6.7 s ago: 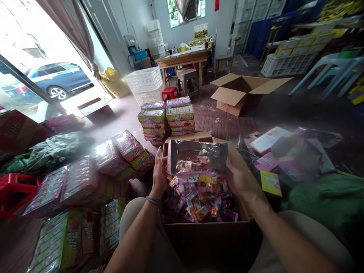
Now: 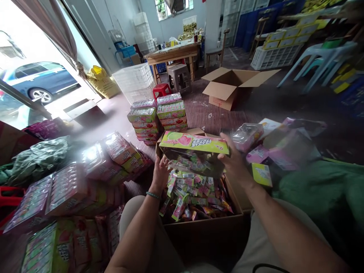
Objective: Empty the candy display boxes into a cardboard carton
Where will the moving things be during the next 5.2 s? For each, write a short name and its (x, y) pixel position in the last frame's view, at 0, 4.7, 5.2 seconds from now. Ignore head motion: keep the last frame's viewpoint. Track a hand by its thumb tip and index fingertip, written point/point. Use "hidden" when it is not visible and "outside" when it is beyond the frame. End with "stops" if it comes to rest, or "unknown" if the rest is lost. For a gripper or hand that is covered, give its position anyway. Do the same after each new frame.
green guava candy box: (192, 152) (250, 159) (250, 159)
orange and red pomegranate candy box: (115, 225) (176, 177) (182, 174)
right hand: (219, 153)/(221, 133) (201, 150)/(205, 162) (202, 155)/(201, 161)

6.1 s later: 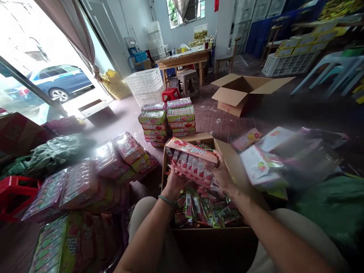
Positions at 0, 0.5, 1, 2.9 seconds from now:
orange and red pomegranate candy box: (192, 161) (194, 156) (196, 155) (310, 156)
left hand: (169, 164)/(182, 164) (164, 155)/(173, 155) (163, 158)/(171, 154) (201, 163)/(197, 159)
right hand: (206, 164)/(212, 149) (215, 163)/(218, 142) (217, 159)/(221, 143) (304, 157)/(303, 158)

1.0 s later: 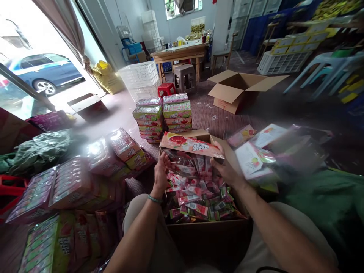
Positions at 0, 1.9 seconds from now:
orange and red pomegranate candy box: (192, 152) (300, 151)
left hand: (159, 155)/(167, 151) (197, 159)/(193, 155)
right hand: (213, 155)/(216, 139) (295, 152)/(294, 152)

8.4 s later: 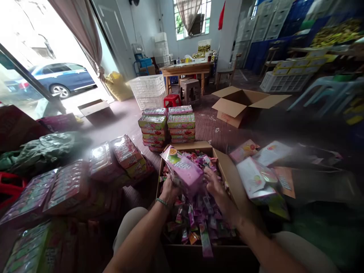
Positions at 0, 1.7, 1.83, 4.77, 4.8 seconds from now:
purple passion fruit candy box: (183, 170) (332, 162) (302, 154) hidden hidden
green guava candy box: (35, 247) (35, 247) (35, 247) outside outside
left hand: (172, 169)/(179, 164) (211, 255)/(211, 228) (202, 240)/(204, 223) (51, 255)/(26, 263) (50, 257)/(27, 263)
right hand: (199, 189)/(203, 168) (341, 187)/(308, 171) (329, 181)/(304, 170) unknown

